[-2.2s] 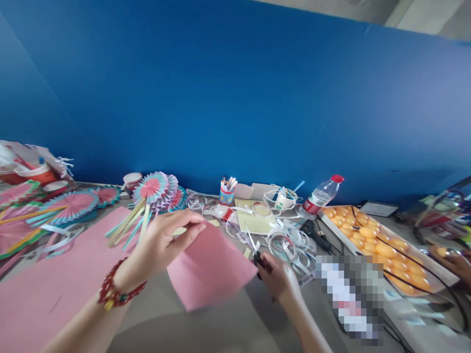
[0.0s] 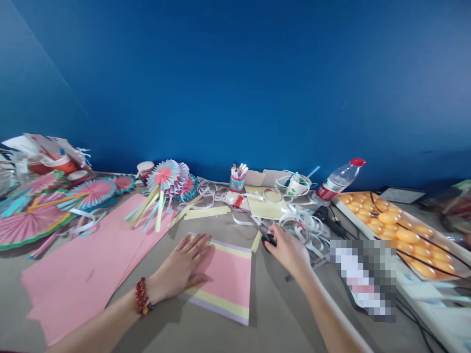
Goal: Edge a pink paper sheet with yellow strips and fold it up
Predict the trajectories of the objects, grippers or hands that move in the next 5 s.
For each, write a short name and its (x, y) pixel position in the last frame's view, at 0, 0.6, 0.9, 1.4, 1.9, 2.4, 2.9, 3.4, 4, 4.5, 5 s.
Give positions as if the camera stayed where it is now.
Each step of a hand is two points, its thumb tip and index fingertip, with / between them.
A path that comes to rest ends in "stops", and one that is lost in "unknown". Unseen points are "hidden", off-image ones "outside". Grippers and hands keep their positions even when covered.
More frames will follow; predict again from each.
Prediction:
pink paper sheet with yellow and lilac edge strips: (219, 278) (216, 275) (216, 253) (220, 255) (220, 252) stops
left hand: (209, 278)/(215, 247) (212, 261)/(226, 241) (222, 326)/(225, 289) (198, 296)/(199, 294) (196, 285)/(194, 292) (191, 280)/(193, 285) (190, 280)/(190, 284) stops
right hand: (270, 242)/(271, 236) (250, 285)/(241, 288) (244, 285)/(238, 290) (252, 297)/(241, 298) (245, 291)/(242, 296) (246, 283)/(245, 289) stops

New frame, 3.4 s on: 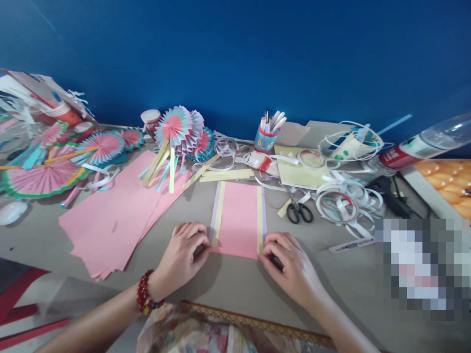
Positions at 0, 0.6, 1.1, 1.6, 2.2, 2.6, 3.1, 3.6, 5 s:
left hand: (207, 244)/(207, 248) (207, 244)/(207, 248) (205, 244)/(207, 248) (206, 244)/(206, 248) (209, 247)/(209, 252) (208, 245)/(209, 252) (207, 247)/(208, 252) (206, 246)/(207, 251) (202, 246)/(216, 245)

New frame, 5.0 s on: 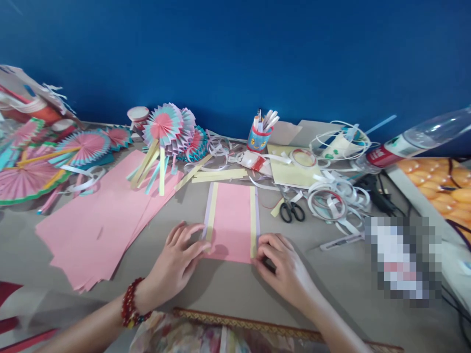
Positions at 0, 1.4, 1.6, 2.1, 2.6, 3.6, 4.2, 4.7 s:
left hand: (195, 250)/(210, 248) (197, 249)/(206, 240) (197, 249)/(207, 243) (198, 249)/(209, 246) (196, 253)/(212, 250) (225, 312)/(228, 256) (211, 317)/(220, 260) (207, 310)/(214, 258)
right hand: (260, 256)/(262, 263) (270, 260)/(252, 257) (268, 263)/(243, 260) (262, 268)/(244, 261) (253, 279)/(245, 272) (254, 280)/(242, 265) (230, 286)/(225, 260) (265, 281)/(258, 262)

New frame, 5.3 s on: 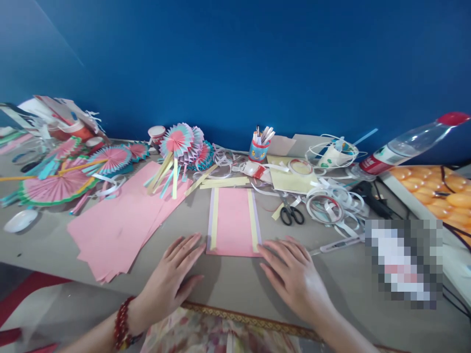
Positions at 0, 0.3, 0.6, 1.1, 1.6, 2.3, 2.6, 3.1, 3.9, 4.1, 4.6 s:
pink paper sheet with yellow and lilac edge strips: (233, 222) (232, 221) (229, 228) (216, 216) (240, 226) (238, 229) (237, 230) (236, 227) stops
left hand: (197, 270)/(208, 248) (204, 268)/(210, 247) (213, 279)/(214, 258) (165, 217)/(177, 204) (241, 260)/(246, 254) (213, 258)/(213, 263) (215, 256)/(213, 259) (217, 248)/(210, 254) stops
right hand: (267, 262)/(256, 249) (246, 257)/(242, 257) (242, 266)/(243, 272) (267, 269)/(258, 259) (257, 274)/(252, 266) (266, 267)/(262, 270) (263, 265)/(262, 269) (254, 263)/(254, 265) (244, 250)/(249, 257) stops

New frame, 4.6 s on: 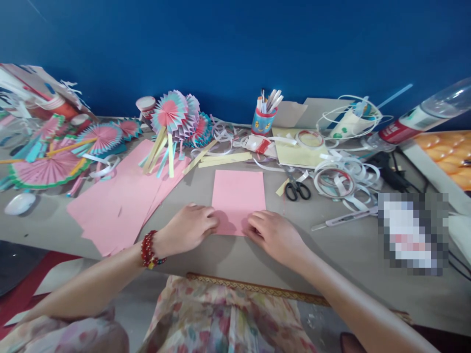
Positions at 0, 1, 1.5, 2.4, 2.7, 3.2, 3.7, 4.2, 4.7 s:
left hand: (217, 228)/(210, 231) (214, 227)/(210, 231) (213, 227)/(210, 231) (212, 227)/(210, 229) (209, 225)/(215, 224) (199, 235)/(220, 232) (231, 297)/(244, 240) (209, 284)/(220, 242) (201, 261)/(217, 256)
right hand: (246, 227)/(252, 233) (261, 230)/(265, 235) (264, 230)/(264, 233) (265, 231)/(264, 233) (268, 235)/(254, 233) (266, 240)/(252, 234) (266, 243)/(252, 235) (279, 245)/(263, 234) (271, 237)/(261, 233)

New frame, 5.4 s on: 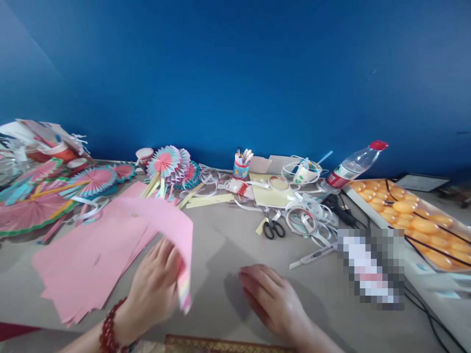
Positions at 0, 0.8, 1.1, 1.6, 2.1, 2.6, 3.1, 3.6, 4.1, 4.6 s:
right hand: (250, 292)/(237, 282) (245, 284)/(243, 289) (250, 282)/(246, 286) (248, 273)/(248, 279) (246, 267)/(249, 275) (245, 266)/(247, 273) (245, 266)/(246, 272) (245, 266)/(246, 273) stops

